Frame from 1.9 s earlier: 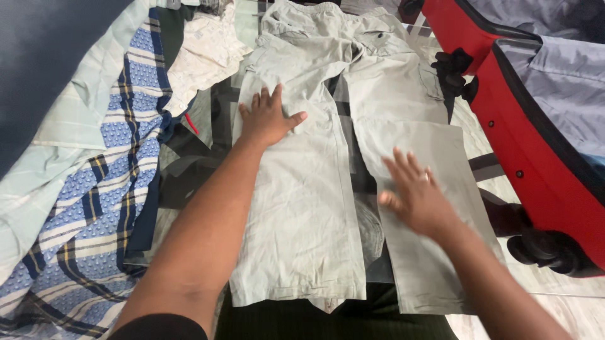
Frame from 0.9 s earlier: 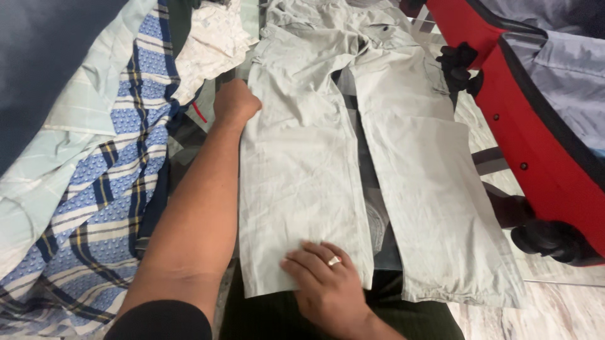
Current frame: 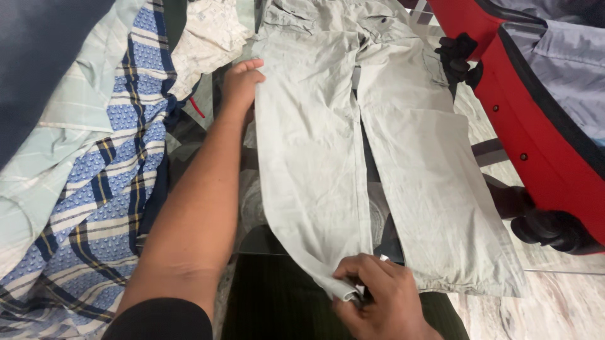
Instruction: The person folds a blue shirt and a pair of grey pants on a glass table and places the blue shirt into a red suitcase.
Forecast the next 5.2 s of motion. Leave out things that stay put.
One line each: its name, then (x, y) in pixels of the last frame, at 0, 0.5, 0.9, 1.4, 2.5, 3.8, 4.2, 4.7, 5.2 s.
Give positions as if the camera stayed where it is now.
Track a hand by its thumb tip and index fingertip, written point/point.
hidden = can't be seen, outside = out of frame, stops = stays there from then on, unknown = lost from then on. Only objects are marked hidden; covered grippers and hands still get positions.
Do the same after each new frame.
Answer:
light grey cargo pants: (342, 118) (368, 131) (378, 133) (393, 137) (364, 114) (413, 138) (420, 137) (418, 141) (422, 144)
left hand: (262, 77)/(264, 63) (273, 75)/(280, 74) (298, 104)/(296, 92) (300, 116)/(301, 108) (268, 79)/(269, 73) (263, 83)/(265, 78) (271, 85)/(273, 80) (287, 99)/(287, 93) (291, 103)/(290, 97)
right hand: (343, 294)/(341, 276) (448, 246)/(437, 263) (519, 229)/(501, 234) (508, 243)/(514, 257) (329, 67)/(338, 65) (442, 100)/(447, 102) (463, 98)/(454, 101) (472, 201)/(473, 189) (530, 252)/(541, 253)

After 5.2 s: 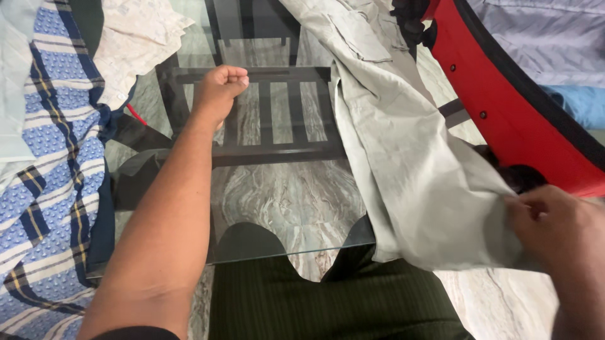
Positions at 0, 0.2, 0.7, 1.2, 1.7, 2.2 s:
light grey cargo pants: (392, 109) (393, 111) (392, 110) (390, 107) (354, 116) (309, 135)
left hand: (247, 81)/(246, 75) (248, 82)/(247, 75) (249, 79)/(249, 73) (250, 79)/(250, 73) (251, 74)/(248, 68) (273, 76)/(257, 56)
right hand: (506, 206)/(517, 204) (522, 235)/(531, 230) (380, 201)/(397, 180) (368, 169)/(376, 170) (316, 225)/(319, 230) (294, 90)/(297, 86)

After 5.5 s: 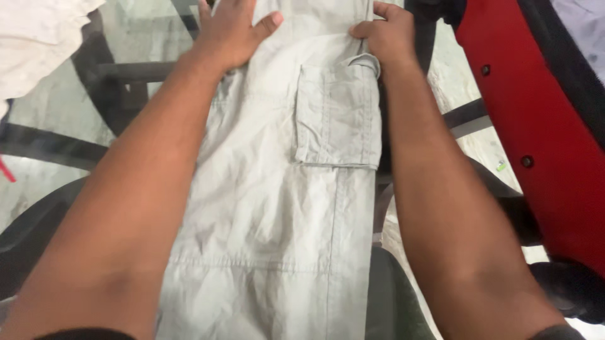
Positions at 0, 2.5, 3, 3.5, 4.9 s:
light grey cargo pants: (288, 132) (233, 118) (233, 118) (233, 118) (263, 111)
left hand: (277, 24)/outside (253, 93)/(231, 54) (248, 97)/(229, 57) (250, 91)/(230, 52) (203, 129)/(189, 100)

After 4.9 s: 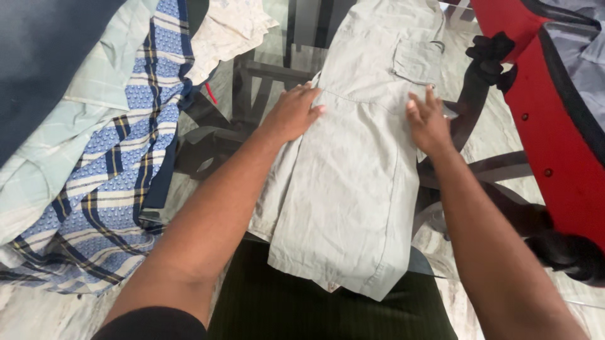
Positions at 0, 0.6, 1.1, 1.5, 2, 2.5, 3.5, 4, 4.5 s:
light grey cargo pants: (367, 109) (379, 90) (393, 81) (393, 81) (405, 102) (400, 110) (399, 97) (391, 96) (391, 96)
left hand: (324, 109)/(318, 89) (336, 119)/(333, 89) (335, 119)/(336, 95) (337, 137)/(338, 101) (326, 191)/(358, 137) (322, 248)/(363, 233) (345, 163)/(366, 143) (296, 216)/(308, 225) (316, 203)/(319, 200)
right hand: (408, 107)/(412, 95) (406, 68)/(415, 54) (400, 97)/(403, 80) (387, 239)/(393, 214) (426, 243)/(432, 248) (391, 303)/(401, 257) (466, 248)/(461, 240) (437, 272)/(424, 263) (451, 261)/(454, 258)

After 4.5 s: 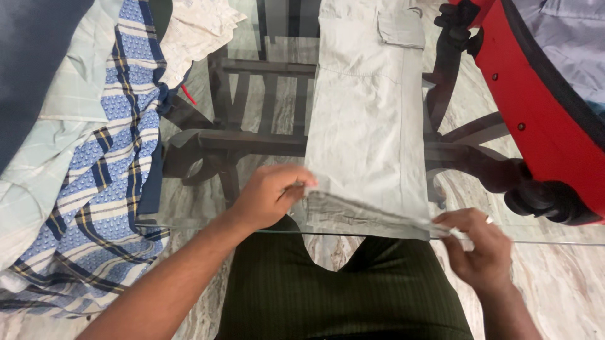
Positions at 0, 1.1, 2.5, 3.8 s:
light grey cargo pants: (369, 80) (372, 86) (367, 96) (356, 98)
left hand: (309, 189)/(312, 185) (304, 199)/(310, 197) (325, 56)/(314, 55) (329, 61)/(331, 45)
right hand: (441, 226)/(443, 222) (430, 233)/(431, 224) (402, 92)/(412, 81) (396, 101)/(394, 73)

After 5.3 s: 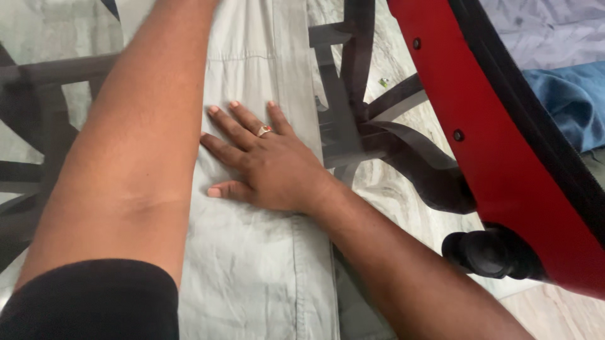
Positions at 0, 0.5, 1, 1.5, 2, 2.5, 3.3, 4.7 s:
light grey cargo pants: (253, 85) (253, 85) (253, 85) (253, 85) (253, 85) (243, 120) (246, 94) (247, 104)
right hand: (208, 198)/(204, 134) (207, 200)/(203, 137) (206, 196)/(197, 138) (221, 175)/(215, 138) (212, 215)/(196, 161) outside (332, 338)/(325, 312) (323, 322)/(352, 265)

